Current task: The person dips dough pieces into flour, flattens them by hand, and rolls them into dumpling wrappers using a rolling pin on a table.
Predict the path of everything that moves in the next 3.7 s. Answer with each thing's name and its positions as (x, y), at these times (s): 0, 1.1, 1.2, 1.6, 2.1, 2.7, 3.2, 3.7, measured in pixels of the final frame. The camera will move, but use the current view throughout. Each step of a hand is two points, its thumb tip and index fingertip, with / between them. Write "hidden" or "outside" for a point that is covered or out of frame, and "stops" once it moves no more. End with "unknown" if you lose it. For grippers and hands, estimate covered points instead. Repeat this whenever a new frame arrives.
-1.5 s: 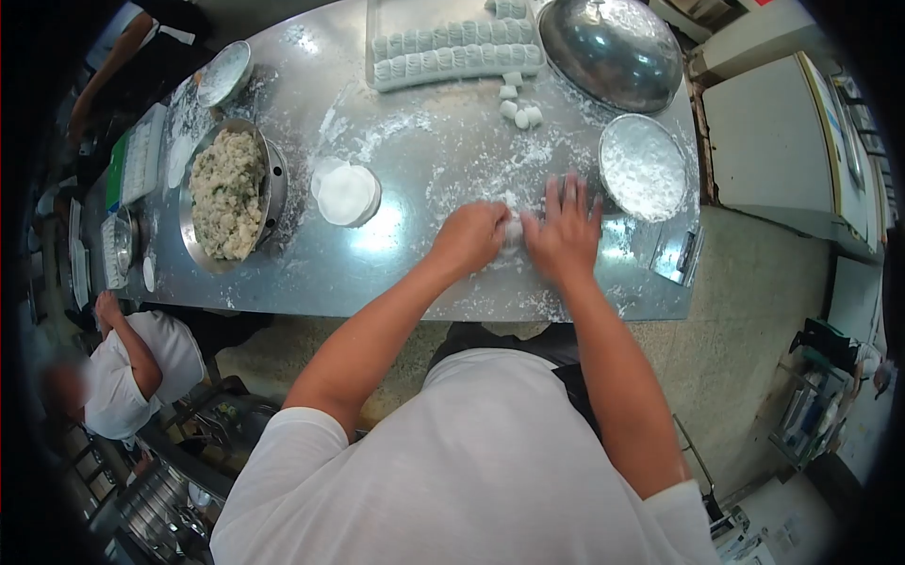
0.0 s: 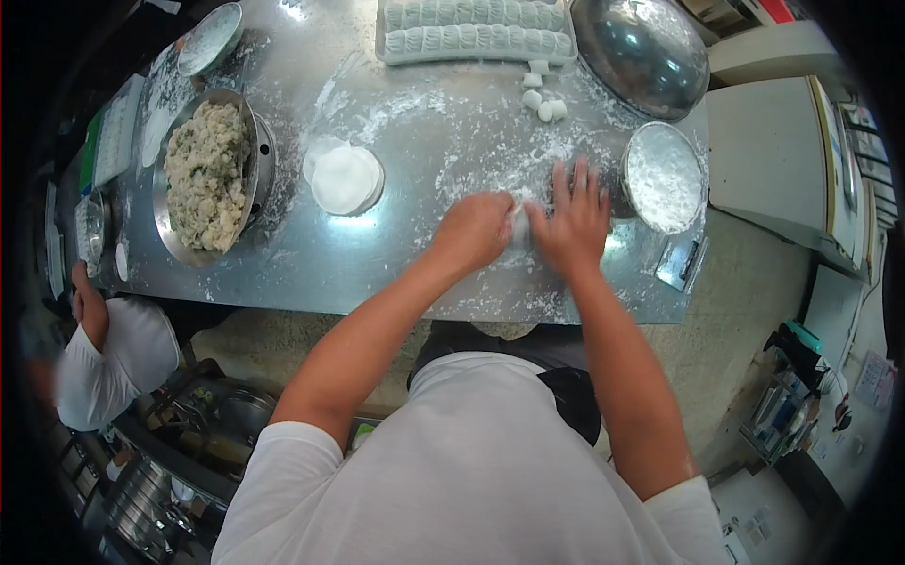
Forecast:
dark rolling pin: (571, 203) (566, 207) (575, 210) (557, 217) (555, 211) stops
left hand: (508, 217)/(503, 209) (511, 188)/(508, 178) (513, 192)/(510, 181) (508, 215)/(503, 199) (503, 215)/(501, 199) (508, 194)/(505, 177) (502, 201)/(503, 186) (494, 201)/(503, 182)
right hand: (531, 198)/(563, 160) (531, 162)/(566, 126) (532, 196)/(563, 158) (519, 164)/(551, 130) stops

